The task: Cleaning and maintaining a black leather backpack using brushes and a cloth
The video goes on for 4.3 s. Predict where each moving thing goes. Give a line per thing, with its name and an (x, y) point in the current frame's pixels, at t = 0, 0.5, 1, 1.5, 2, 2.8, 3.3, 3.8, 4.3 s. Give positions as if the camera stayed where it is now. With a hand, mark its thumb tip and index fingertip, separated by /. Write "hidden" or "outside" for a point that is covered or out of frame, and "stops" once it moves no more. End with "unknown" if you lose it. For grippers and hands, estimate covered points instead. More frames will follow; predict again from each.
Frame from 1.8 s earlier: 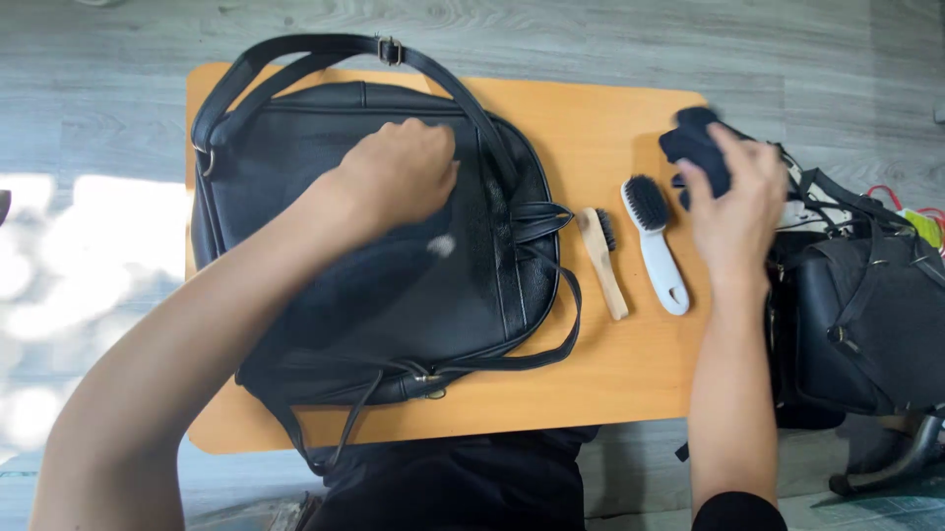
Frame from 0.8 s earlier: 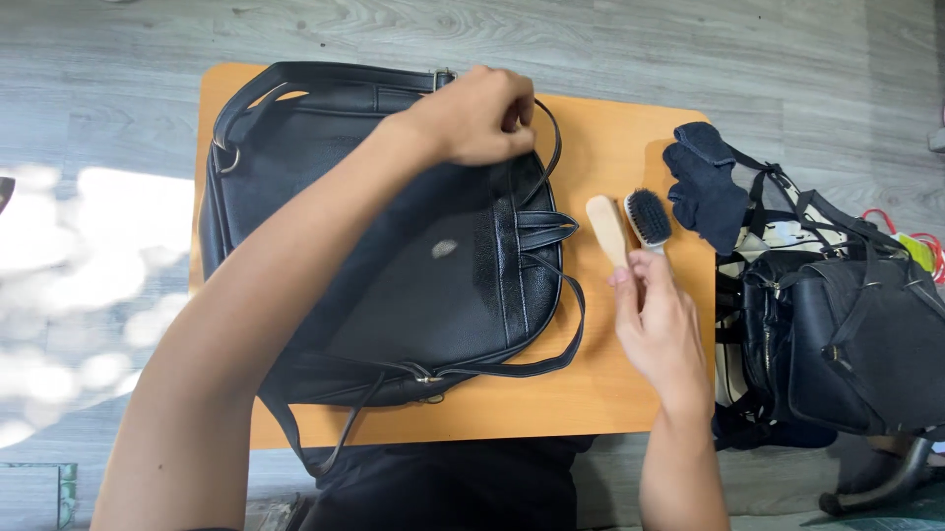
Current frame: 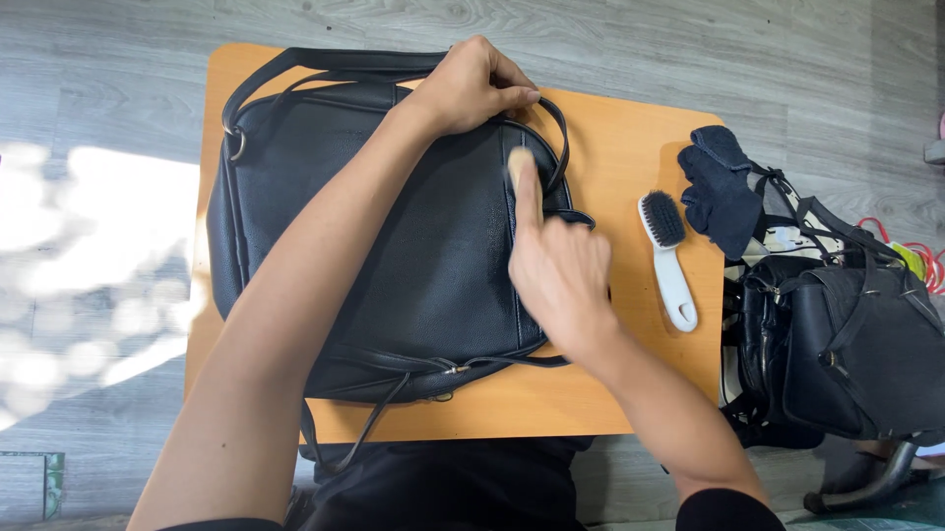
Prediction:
small wooden brush: (527, 204) (527, 210) (512, 223) (611, 270) (635, 290) stops
dark navy cloth: (721, 189) (721, 189) (721, 189) (721, 189) (721, 189) (536, 193) (508, 174) (712, 198) (724, 180)
left hand: (534, 97)/(535, 99) (529, 97)/(531, 102) (532, 95)/(533, 104) (534, 92)/(532, 105) (534, 94)/(530, 102) (533, 93)/(531, 104) (530, 98)/(528, 104) (533, 95)/(527, 98) (512, 280)/(528, 200)
right hand: (539, 238)/(528, 158) (533, 244)/(530, 171) (517, 254)/(516, 181) (606, 299)/(598, 237) (625, 312)/(645, 274) (517, 166)/(523, 122) (501, 165)/(515, 125) (723, 153)/(745, 129) (707, 161)/(766, 122)

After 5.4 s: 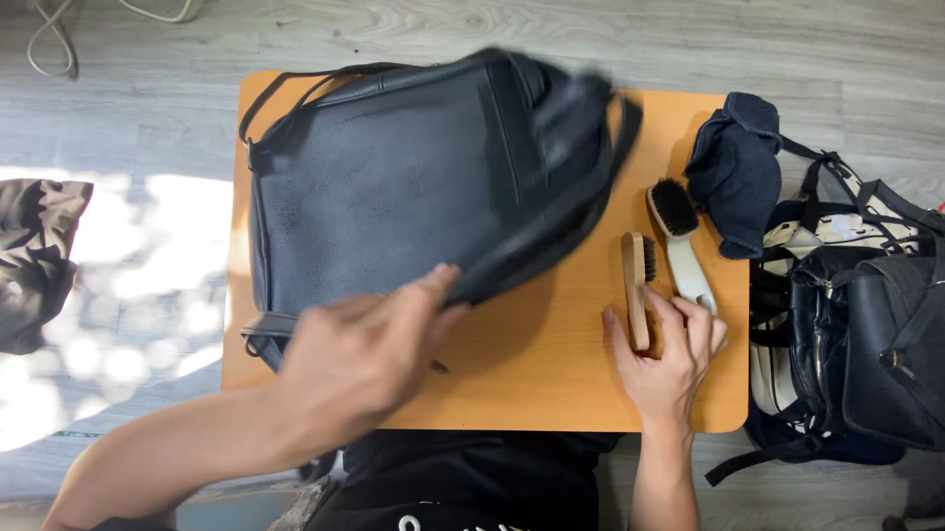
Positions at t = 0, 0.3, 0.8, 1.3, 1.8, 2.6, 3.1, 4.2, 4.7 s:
black leather backpack: (413, 192) (263, 134) (417, 174) (433, 181) (444, 183) (453, 212) stops
small wooden brush: (636, 289) (636, 289) (636, 288) (660, 294) (668, 227) (638, 275) stops
white plastic brush with black bristles: (681, 246) (681, 246) (681, 246) (681, 246) (681, 246) (682, 244) (505, 296) (537, 184) (489, 306)
left hand: (457, 312)/(446, 276) outside/(62, 57) (267, 204)/(303, 224) (343, 184)/(327, 154) (436, 159)/(392, 85) (431, 164)/(370, 115) (416, 154)/(370, 123) stops
right hand: (609, 310)/(645, 291) (608, 311)/(648, 292) (615, 306)/(645, 286) (653, 308)/(681, 277) (674, 246)/(690, 209) (678, 272)/(699, 256) (527, 318)/(499, 291) (547, 209)/(534, 175) (510, 335)/(486, 298)

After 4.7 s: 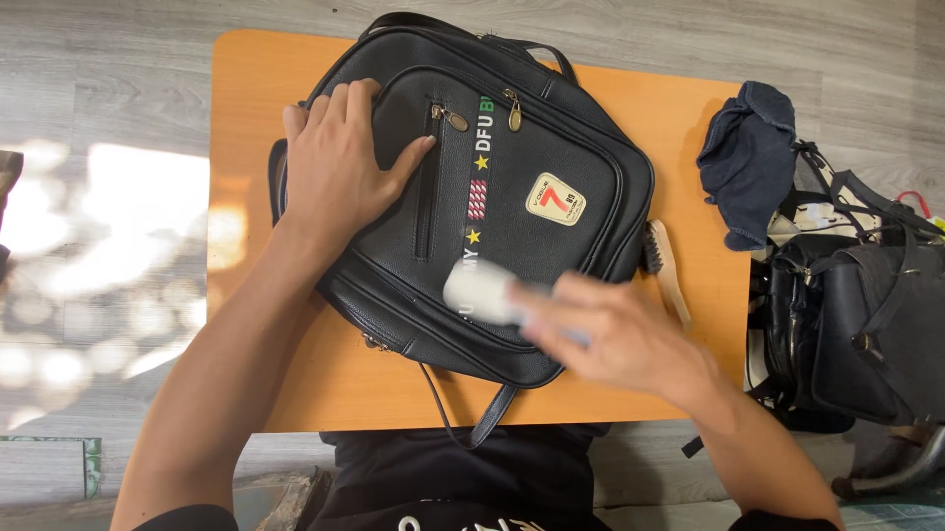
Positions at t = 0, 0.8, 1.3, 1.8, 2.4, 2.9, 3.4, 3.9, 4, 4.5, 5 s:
white plastic brush with black bristles: (514, 307) (538, 345) (627, 208) (501, 215) (467, 219) (489, 125) (447, 245) (423, 174) (455, 106) (383, 243) (436, 216)
left hand: (432, 140)/(377, 97) (433, 140)/(378, 97) (432, 141)/(377, 100) (427, 140)/(372, 101) (397, 119)/(371, 98) (376, 117)/(371, 102) (350, 92)/(335, 108) (353, 91)/(335, 105) (345, 85)/(333, 83) (342, 85)/(340, 57) (350, 87)/(344, 29)
right hand: (534, 336)/(509, 298) (565, 371)/(538, 337) (630, 230)/(628, 186) (515, 242)/(492, 208) (480, 246)/(452, 213) (500, 149)/(485, 110) (473, 272)/(436, 242) (433, 198)/(409, 163) (458, 138)/(447, 88) (408, 270)/(376, 238) (448, 246)/(424, 205)

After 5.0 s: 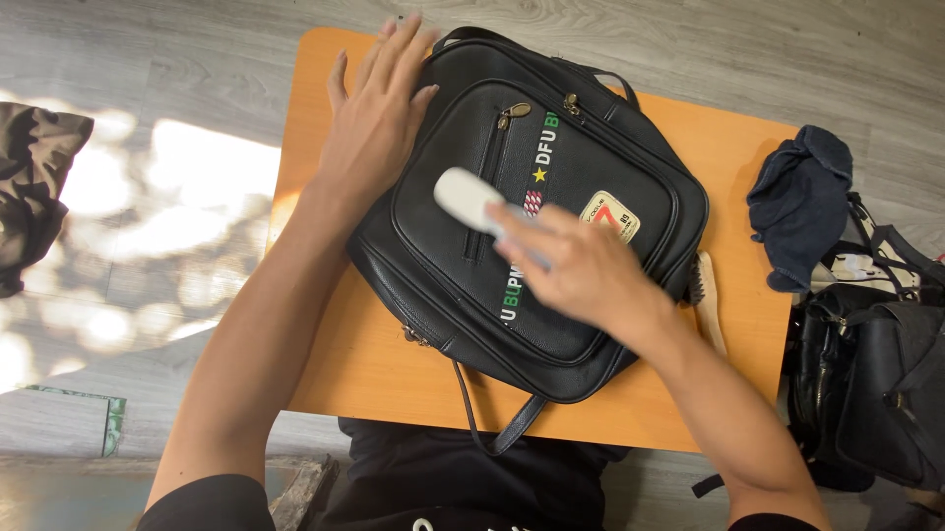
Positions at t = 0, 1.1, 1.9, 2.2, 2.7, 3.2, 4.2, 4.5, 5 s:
white plastic brush with black bristles: (496, 220) (652, 263) (619, 250) (614, 196) (531, 182) (494, 174) (510, 232) (527, 216) (534, 272)
left hand: (430, 89)/(435, 35) (434, 116)/(483, 100) (430, 116)/(484, 101) (425, 119)/(483, 101) (423, 122)/(477, 103) (415, 119)/(456, 72) (416, 118)/(459, 91) (423, 118)/(456, 93) (425, 110)/(460, 91)
right hand: (505, 249)/(489, 208) (660, 295)/(658, 246) (609, 279)/(620, 231) (609, 226)/(611, 182) (535, 213)/(525, 164) (495, 204)/(485, 158) (518, 272)/(496, 250) (536, 250)/(518, 206) (554, 301)/(525, 269)

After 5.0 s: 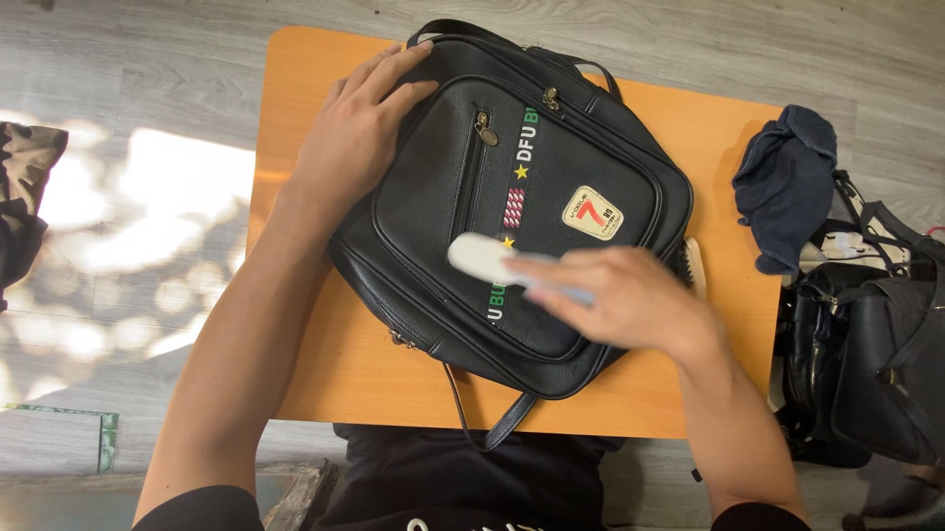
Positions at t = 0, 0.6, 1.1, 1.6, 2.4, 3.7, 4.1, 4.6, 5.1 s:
white plastic brush with black bristles: (517, 270) (549, 242) (543, 317) (644, 263) (616, 212) (450, 224) (512, 176) (499, 280) (616, 224)
left hand: (398, 109)/(433, 88) (404, 107)/(433, 87) (408, 108)/(435, 85) (412, 104)/(436, 85) (428, 105)/(438, 94) (381, 107)/(433, 93) (438, 129)/(444, 91) stops
right hand: (538, 298)/(507, 267) (556, 282)/(534, 246) (571, 347)/(536, 315) (650, 297)/(639, 249) (615, 248)/(607, 201) (470, 246)/(441, 220) (519, 215)/(500, 165) (523, 312)/(487, 278) (618, 259)/(611, 211)

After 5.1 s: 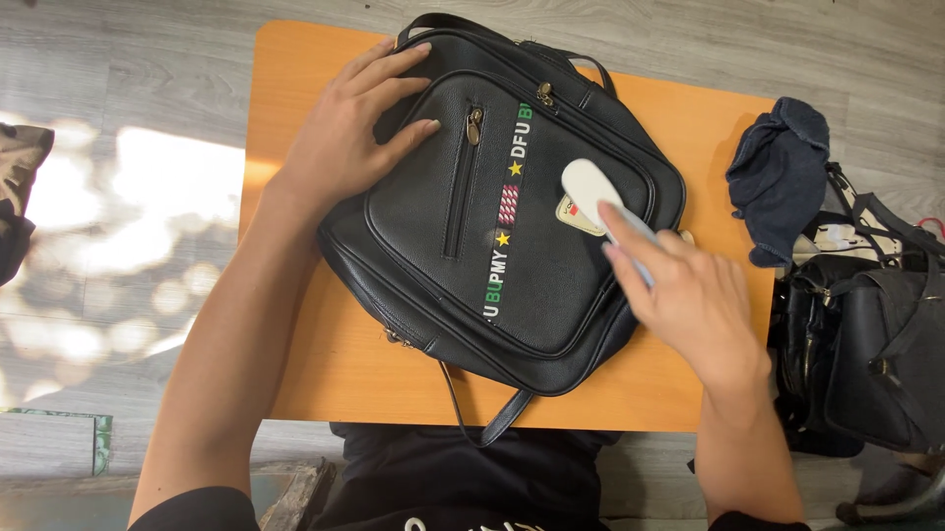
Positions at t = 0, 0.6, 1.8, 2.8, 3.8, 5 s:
white plastic brush with black bristles: (611, 220) (594, 312) (554, 220) (646, 220) (470, 140) (543, 227)
left hand: (436, 125)/(430, 88) (437, 124)/(433, 83) (433, 125)/(427, 85) (433, 125)/(430, 86) (399, 94)/(422, 86) (429, 120)/(428, 92)
right hand: (613, 255)/(606, 206) (614, 344)/(593, 312) (552, 260)/(543, 216) (651, 254)/(641, 202) (474, 178)/(463, 122) (555, 255)/(537, 211)

